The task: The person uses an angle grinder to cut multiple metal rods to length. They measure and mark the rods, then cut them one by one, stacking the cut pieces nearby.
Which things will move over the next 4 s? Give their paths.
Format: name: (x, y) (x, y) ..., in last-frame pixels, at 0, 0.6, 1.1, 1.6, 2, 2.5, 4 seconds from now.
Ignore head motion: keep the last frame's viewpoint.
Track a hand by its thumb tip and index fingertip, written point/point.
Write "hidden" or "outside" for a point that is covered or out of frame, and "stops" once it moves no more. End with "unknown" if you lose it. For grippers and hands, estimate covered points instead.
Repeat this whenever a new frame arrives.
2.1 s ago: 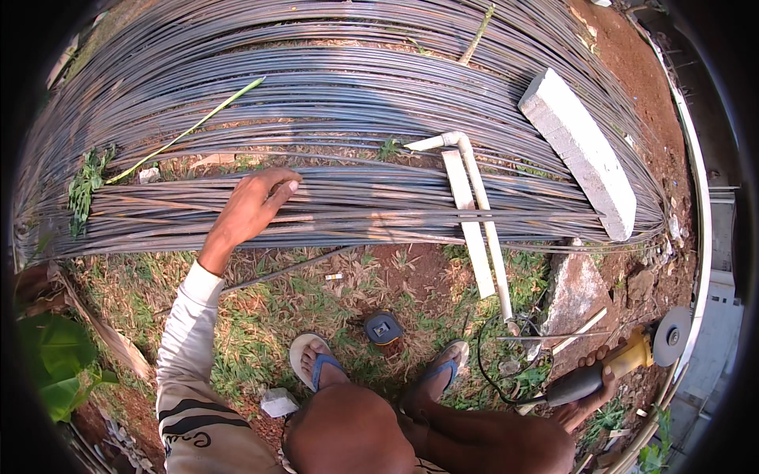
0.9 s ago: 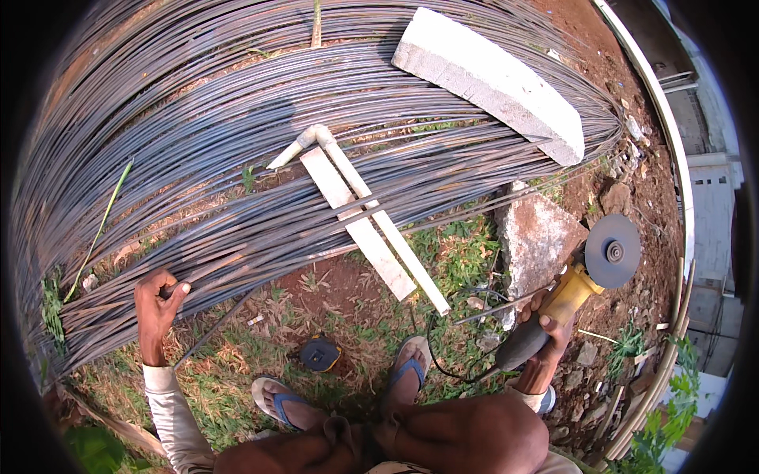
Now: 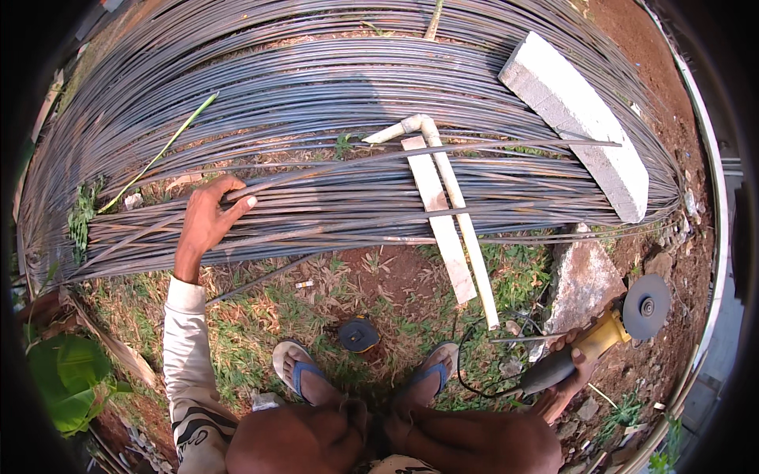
yellow angle grinder: (599, 339) (600, 340) (595, 344) (597, 346) (599, 341) (596, 339) (590, 358)
long steel rod: (302, 228) (302, 228) (302, 228) (301, 252) (291, 237) (285, 226) (285, 226)
left hand: (255, 198)/(241, 191) (246, 187)/(236, 186) (270, 236)/(260, 225) (260, 247)/(260, 237) (211, 224)/(230, 213) (255, 239)/(251, 220) (516, 186)/(524, 177)
right hand: (576, 350)/(591, 319) (578, 350)/(591, 320) (574, 354)/(584, 325) (576, 357)/(588, 329) (580, 351)/(579, 334) (575, 351)/(580, 327) (575, 365)/(578, 348)

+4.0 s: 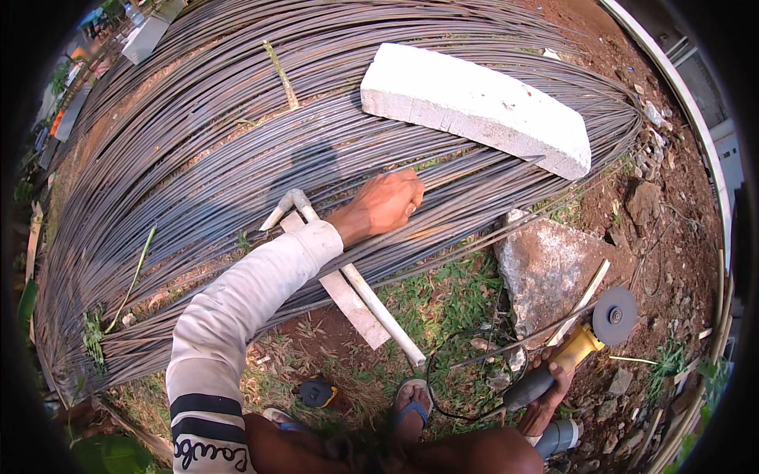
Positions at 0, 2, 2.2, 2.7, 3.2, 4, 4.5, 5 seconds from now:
yellow angle grinder: (574, 351) (526, 374) (529, 372) (503, 342) (538, 386) (524, 427) (485, 406) (346, 351)
white PVC pipe with elbow: (356, 280) (356, 280) (356, 280) (356, 280) (356, 280) (337, 274) (276, 317) (238, 323)
pale wooden slat: (336, 284) (336, 284) (336, 284) (336, 284) (336, 284) (332, 282) (269, 324) (231, 333)
long steel rod: (224, 319) (224, 319) (224, 319) (224, 319) (224, 319) (224, 319) (224, 319) (188, 338)
small white stone: hidden hidden hidden (278, 455) (203, 450) (203, 450) hidden hidden
left hand: (410, 211)/(419, 197) (202, 357)/(195, 340) (219, 396)/(215, 385) (274, 467)/(272, 461) (189, 395)/(185, 386) (381, 375)/(371, 342) (303, 410)/(307, 374) (218, 330)/(215, 322)
right hand: (554, 366)/(559, 342) (483, 405)/(518, 335) (485, 401)/(526, 325) (473, 375)/(496, 311) (509, 408)/(524, 360) (493, 441)/(518, 397) (447, 427)/(484, 376) (330, 378)/(348, 340)

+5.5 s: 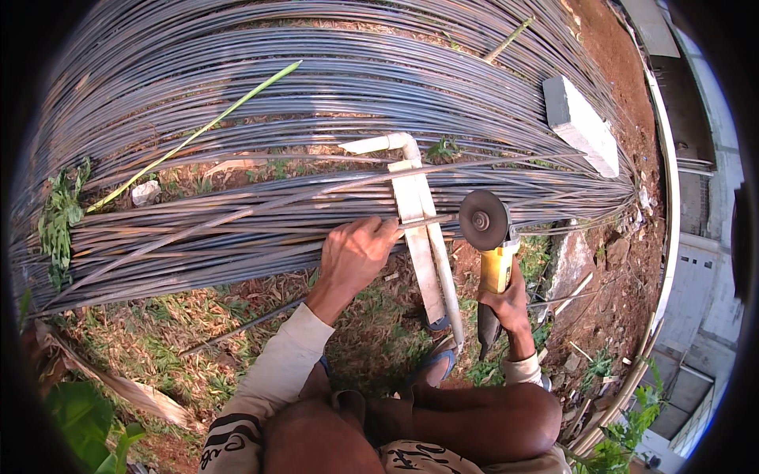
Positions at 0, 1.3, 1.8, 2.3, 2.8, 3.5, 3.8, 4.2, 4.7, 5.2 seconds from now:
yellow angle grinder: (495, 267) (492, 264) (493, 266) (487, 268) stops

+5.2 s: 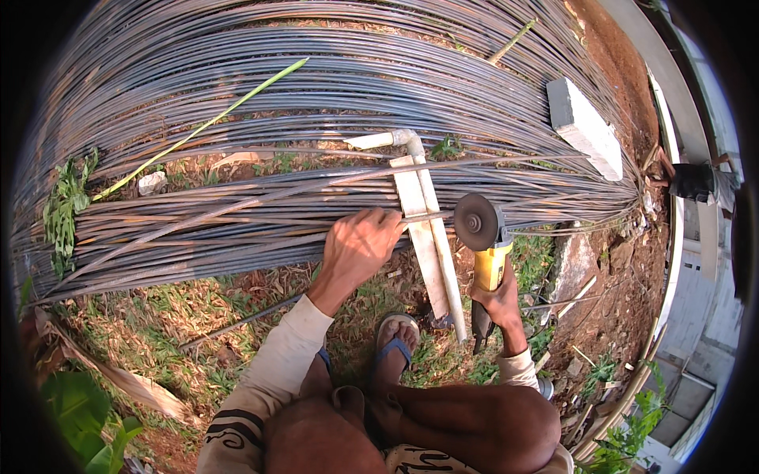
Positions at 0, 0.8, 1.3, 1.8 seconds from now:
yellow angle grinder: (487, 263) (489, 255) (490, 265) (492, 244)
right hand: (473, 289)/(484, 258) (475, 280)/(487, 247) (472, 288)/(484, 256) (473, 270)/(489, 236)

